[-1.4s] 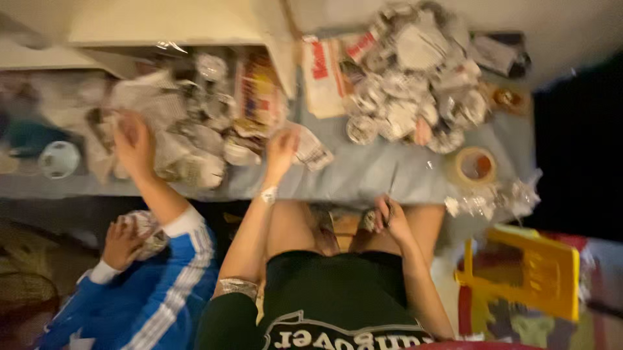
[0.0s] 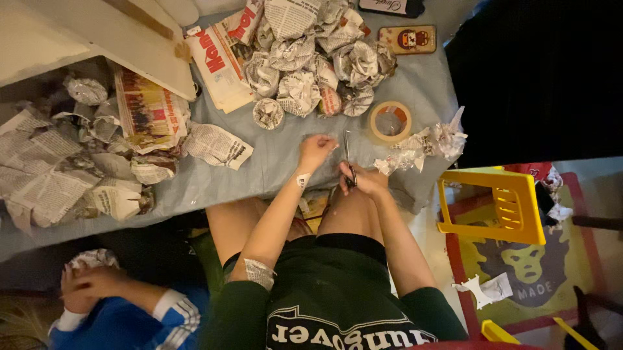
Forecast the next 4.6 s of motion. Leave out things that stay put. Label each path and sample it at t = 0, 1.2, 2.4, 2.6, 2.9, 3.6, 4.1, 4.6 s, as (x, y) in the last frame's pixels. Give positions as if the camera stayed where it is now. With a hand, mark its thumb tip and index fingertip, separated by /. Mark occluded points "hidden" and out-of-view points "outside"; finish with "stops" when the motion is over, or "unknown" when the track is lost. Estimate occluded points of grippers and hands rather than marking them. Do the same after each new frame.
scissors with black handles: (349, 163) (341, 173) (341, 194) (384, 197) (453, 142) (386, 138) (404, 141) (419, 137)
roll of clear packing tape: (389, 122) (389, 122) (389, 122) (389, 122) (389, 122) (385, 124) (383, 125) (389, 134)
left hand: (338, 136)/(335, 137) (17, 95)/(27, 99) (307, 160)/(305, 152) (357, 153)/(346, 136) (361, 143)/(360, 140) (369, 144)/(374, 136) (270, 154)/(274, 148) (280, 138)/(283, 134)
right hand: (338, 162)/(335, 174) (328, 166)/(330, 172) (326, 189)/(333, 194) (374, 195)/(380, 193) (425, 143)/(435, 149) (371, 139)/(377, 127) (394, 140)/(398, 135) (404, 139)/(400, 149)

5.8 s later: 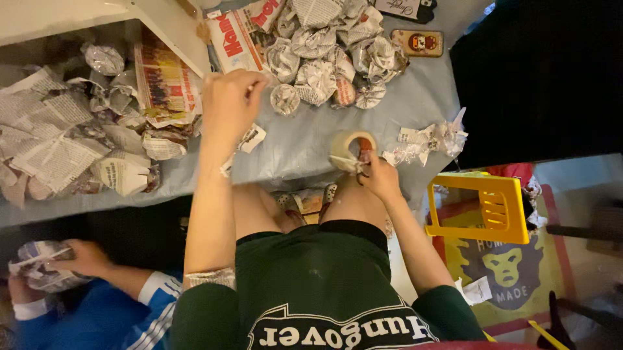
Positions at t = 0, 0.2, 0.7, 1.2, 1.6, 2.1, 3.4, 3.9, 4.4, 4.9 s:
scissors with black handles: (358, 165) (390, 153) (448, 106) (421, 103) (361, 187) (299, 179) (317, 166) (317, 160) (315, 163) (307, 172)
roll of clear packing tape: (352, 152) (389, 132) (433, 110) (425, 109) stops
long strip of clear tape: (300, 117) (319, 110) (336, 124) (322, 135) (314, 140) (318, 146) (333, 130) stops
left hand: (264, 84)/(264, 82) (264, 103)/(267, 102) (257, 139)/(259, 139) (266, 152)/(266, 146) (274, 158)/(276, 153) (276, 164)/(275, 159) (108, 64)/(92, 47) (173, 31)/(171, 26) (166, 18)/(165, 25) (279, 105)/(291, 114)
right hand: (359, 175)/(367, 156) (382, 160)/(400, 149) (436, 122)/(454, 114) (415, 117)/(436, 104) (353, 173)/(354, 166) (296, 186)/(295, 196) (309, 172)/(311, 178) (308, 171)/(310, 176) (305, 171)/(308, 177) (297, 181)/(302, 184)

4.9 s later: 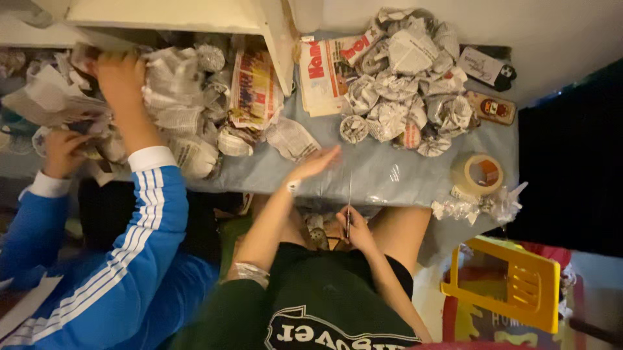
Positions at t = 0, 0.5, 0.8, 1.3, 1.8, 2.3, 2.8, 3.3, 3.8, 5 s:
scissors with black handles: (349, 209) (348, 223) (365, 211) (366, 212) (363, 210) (356, 207) (350, 195) (351, 196) (352, 211) (380, 223)
long strip of clear tape: (392, 174) (381, 182) (373, 184) (370, 185) hidden hidden hidden hidden hidden hidden
left hand: (345, 142)/(350, 151) (357, 178)/(356, 156) (351, 187)/(357, 163) (351, 184)/(354, 165) (323, 146)/(315, 131) (292, 106)/(257, 80) outside outside (356, 162)/(352, 154) (374, 185)/(377, 171)
right hand: (337, 214)/(340, 218) (340, 233)/(340, 235) (360, 217)/(352, 217) (361, 217)/(355, 223) (354, 214)/(354, 222) (349, 213)/(349, 219) (340, 197)/(340, 202) (343, 200)/(342, 205) (342, 215)/(343, 219) (369, 229)/(367, 234)

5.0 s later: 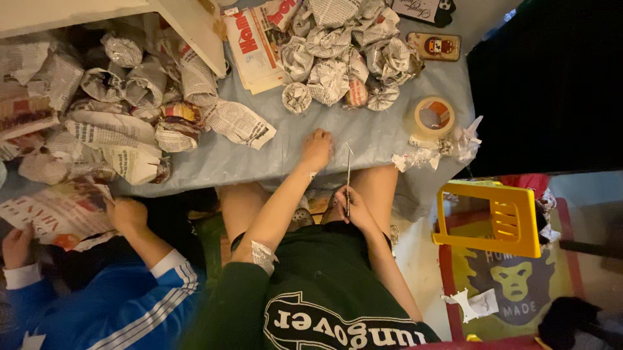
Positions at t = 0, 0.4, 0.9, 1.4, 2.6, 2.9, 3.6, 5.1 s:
scissors with black handles: (348, 185) (355, 186) (356, 187) (358, 187) (376, 178) (382, 179) (375, 194) (371, 175)
short piece of clear tape: hidden hidden hidden hidden (346, 164) (358, 162) (357, 160) (343, 152)
left hand: (334, 149)/(335, 133) (349, 146)/(358, 137) (338, 148)/(344, 143) (338, 149)/(347, 144) (351, 159)/(363, 146) (352, 164)/(364, 148) (353, 154)/(357, 146) (338, 159)/(346, 146)
right hand: (338, 193)/(337, 198) (343, 192)/(343, 196) (344, 192)/(344, 196) (346, 192)/(345, 196) (371, 174)/(358, 170) (368, 179)/(367, 178) (356, 190)/(359, 190) (364, 172)/(379, 171)

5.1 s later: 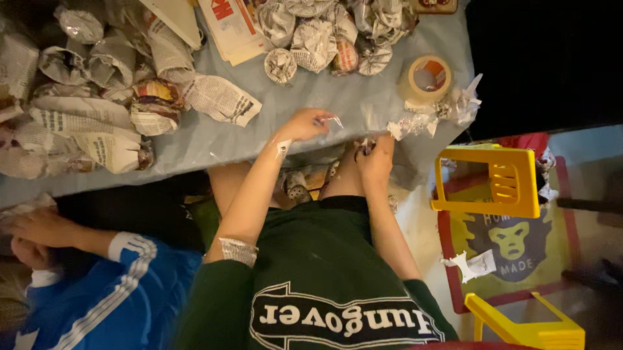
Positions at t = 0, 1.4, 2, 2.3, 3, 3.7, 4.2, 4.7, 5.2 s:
scissors with black handles: (366, 144) (363, 158) (340, 155) (342, 155) (345, 138) (337, 132) (338, 135) (334, 150) (340, 163)
short piece of clear tape: (335, 122) (320, 124) (322, 132) (296, 141) (43, 42) outside hidden hidden hidden
left hand: (330, 129)/(338, 115) (319, 128)/(326, 95) (323, 133)/(322, 110) (306, 131)/(307, 114) (17, 20)/(10, 17) outside outside (272, 77)/(273, 74) (349, 101)/(353, 105)
right hand: (358, 142)/(374, 140) (360, 145)/(354, 148) (335, 160)/(331, 165) (334, 160)/(336, 169) (337, 145)/(337, 154) (326, 135)/(327, 143) (327, 139)/(327, 145) (322, 147)/(322, 155) (329, 168)/(332, 174)

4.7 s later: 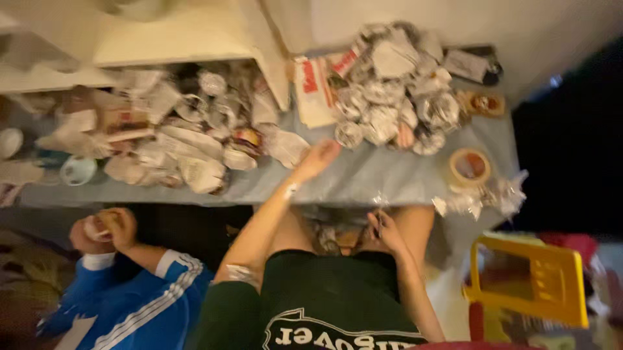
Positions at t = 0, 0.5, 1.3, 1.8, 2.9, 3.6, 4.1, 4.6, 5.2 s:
scissors with black handles: (379, 218) (383, 231) (461, 264) (444, 257) (397, 209) (402, 206) (399, 200) (391, 208) (383, 231)
left hand: (339, 148)/(339, 145) (401, 178)/(402, 182) (416, 218)/(425, 211) (413, 205)/(417, 197) (355, 161)/(348, 153) (282, 109)/(281, 107) (276, 87)/(258, 91) (336, 159)/(332, 160) (409, 178)/(404, 164)
right hand: (368, 213)/(366, 220) (372, 234)/(373, 240) (449, 263)/(445, 267) (433, 259)/(429, 263) (390, 207)/(385, 217) (394, 206)/(391, 215) (391, 201)/(387, 210) (384, 208)/(380, 217) (376, 239)/(372, 238)

